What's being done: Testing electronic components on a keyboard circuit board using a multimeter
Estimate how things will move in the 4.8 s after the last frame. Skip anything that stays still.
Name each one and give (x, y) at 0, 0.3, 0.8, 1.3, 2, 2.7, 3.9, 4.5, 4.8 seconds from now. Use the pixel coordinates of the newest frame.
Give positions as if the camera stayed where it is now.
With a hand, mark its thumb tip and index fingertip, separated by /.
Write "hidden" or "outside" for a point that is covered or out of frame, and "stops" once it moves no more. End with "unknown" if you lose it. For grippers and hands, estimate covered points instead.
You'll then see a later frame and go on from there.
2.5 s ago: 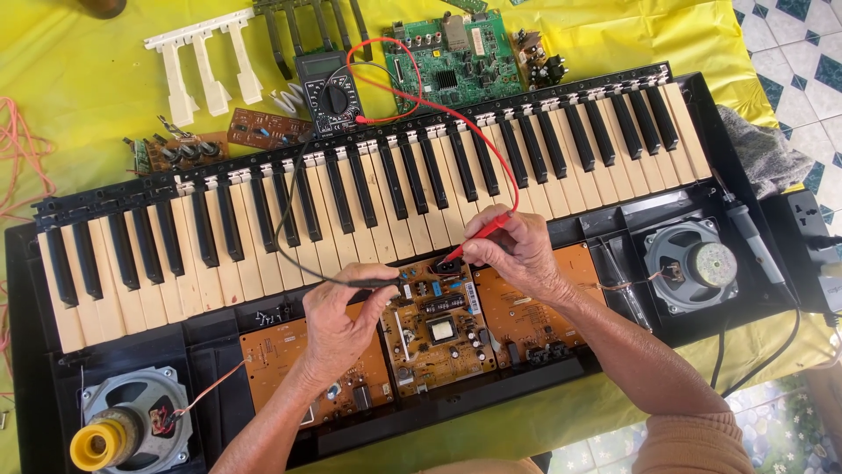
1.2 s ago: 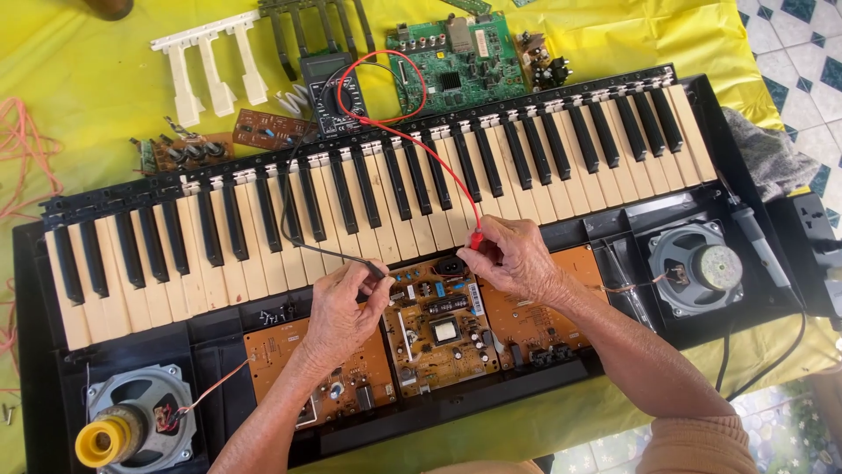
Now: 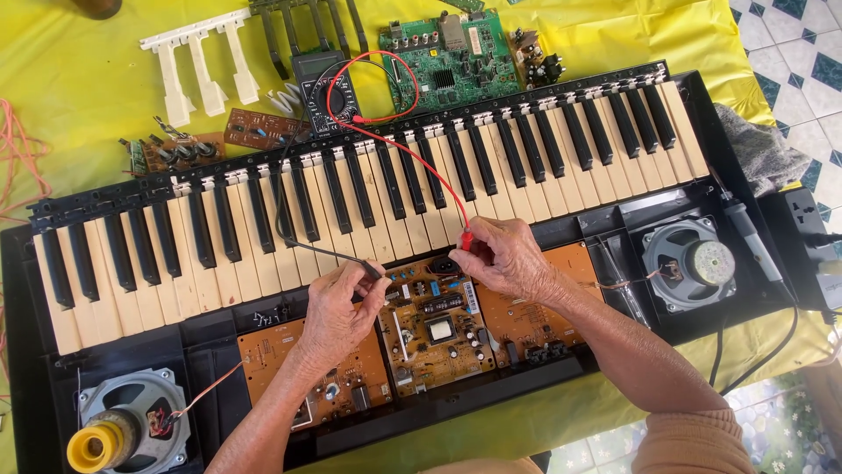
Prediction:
black multimeter probe: (372, 271) (371, 271) (372, 271) (371, 270) (371, 269) (371, 270) (371, 270) (382, 289) (382, 289)
left hand: (383, 278)/(382, 271) (382, 278)/(381, 270) (384, 279)/(382, 270) (383, 278)/(382, 271) (383, 278)/(382, 272) (383, 280)/(380, 274) (382, 279)/(381, 274) (399, 284)/(402, 274) (397, 287)/(398, 274)

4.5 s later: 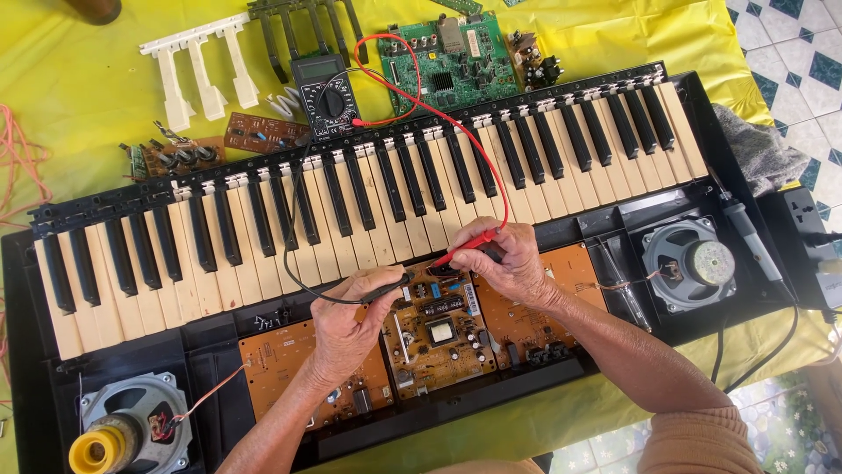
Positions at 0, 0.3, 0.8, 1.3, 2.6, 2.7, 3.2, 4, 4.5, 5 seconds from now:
red multimeter probe: (471, 245) (471, 244) (474, 245) (464, 247) (390, 238) (324, 248) (206, 329) (223, 332) (220, 336) (223, 340)
black multimeter probe: (383, 291) (383, 290) (369, 279) (376, 281) (211, 291) (126, 328) (66, 442) outside outside (88, 467)
left hand: (400, 285)/(402, 276) (398, 288)/(398, 275) (385, 282)/(385, 280) (386, 286)/(385, 281) (234, 293)/(239, 299) (147, 324)/(153, 320) (92, 430)/(89, 428) (92, 458)/(95, 460) (96, 455)/(87, 458) (106, 450)/(96, 451)
right hand: (453, 248)/(455, 241) (452, 248)/(456, 240) (461, 248)/(468, 248) (454, 253)/(462, 250) (376, 220)/(381, 231) (308, 233)/(310, 244) (188, 344)/(207, 339) (209, 344)/(217, 337) (207, 349)/(212, 341) (212, 352)/(214, 346)

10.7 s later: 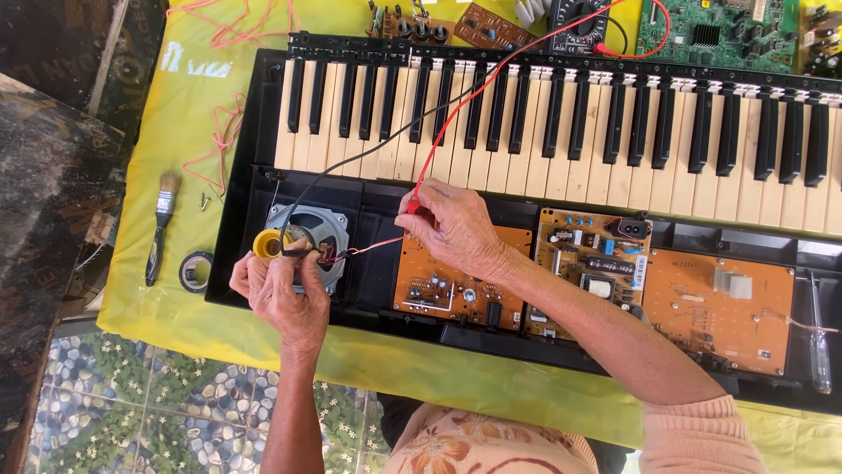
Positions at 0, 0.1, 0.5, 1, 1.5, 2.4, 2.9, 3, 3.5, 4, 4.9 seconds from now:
red multimeter probe: (412, 208) (412, 209) (412, 210) (412, 208) (415, 203) (412, 199) (415, 200) (418, 201) (397, 199) (399, 195) (421, 198)
right hand: (400, 216)/(406, 212) (401, 216)/(408, 211) (401, 217)/(406, 213) (403, 215)/(408, 209) (407, 209)/(411, 204) (401, 206)/(408, 201) (405, 208)/(410, 202) (405, 208)/(411, 202) (379, 207)/(385, 200) (383, 205)/(388, 199) (407, 207)/(411, 200)

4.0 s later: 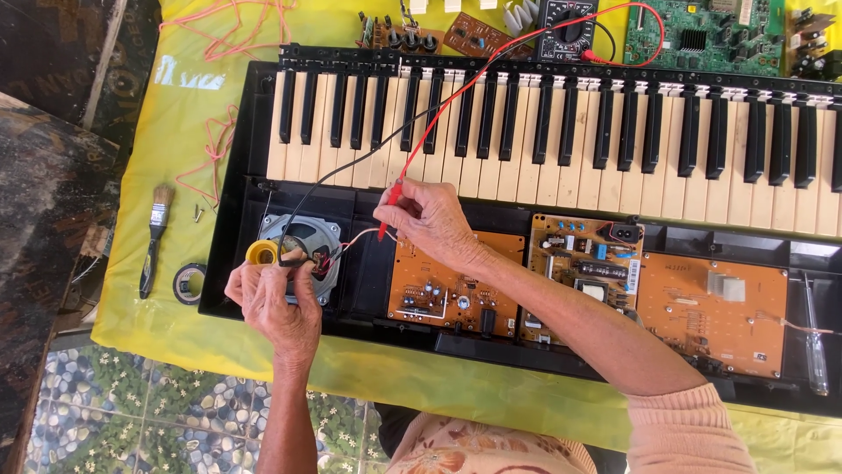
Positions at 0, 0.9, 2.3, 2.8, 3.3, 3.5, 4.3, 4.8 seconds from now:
red multimeter probe: (391, 204) (413, 206) (412, 209) (412, 208) (411, 208) (413, 208) (631, 212) (718, 235)
black multimeter probe: (292, 263) (295, 261) (299, 256) (299, 254) (299, 254) (299, 254) (437, 246) (559, 226)
left hand: (312, 260)/(301, 256) (311, 261)/(301, 259) (314, 256)/(304, 245) (315, 255)/(303, 247) (316, 254)/(304, 248) (316, 254)/(305, 247) (455, 257)/(450, 245) (565, 242)/(574, 230)
right hand: (375, 214)/(380, 208) (399, 215)/(403, 208) (399, 219)/(402, 212) (398, 219)/(402, 212) (399, 218)/(403, 211) (401, 218)/(404, 210) (622, 213)/(613, 213) (707, 230)/(697, 231)

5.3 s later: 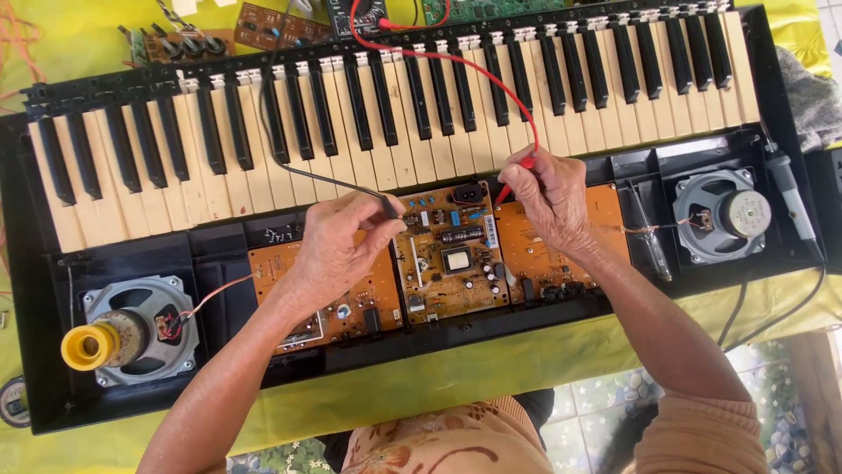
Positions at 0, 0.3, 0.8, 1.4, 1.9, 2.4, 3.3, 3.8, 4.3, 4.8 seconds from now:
left hand: (398, 219)/(405, 208) (395, 219)/(398, 210) (393, 220)/(394, 208) (386, 207)/(387, 197) (392, 214)/(392, 205) (391, 214)/(392, 206) (387, 210)/(392, 199) (392, 210)/(396, 201) (397, 207)/(404, 196) (398, 207)/(405, 197)
right hand: (508, 163)/(502, 173) (522, 156)/(507, 170) (506, 162)/(498, 175) (507, 157)/(513, 155) (511, 158)/(511, 160) (502, 163)/(507, 164) (503, 163)/(508, 163) (485, 172)/(494, 166) (505, 163)/(513, 166) (496, 169)/(500, 169)

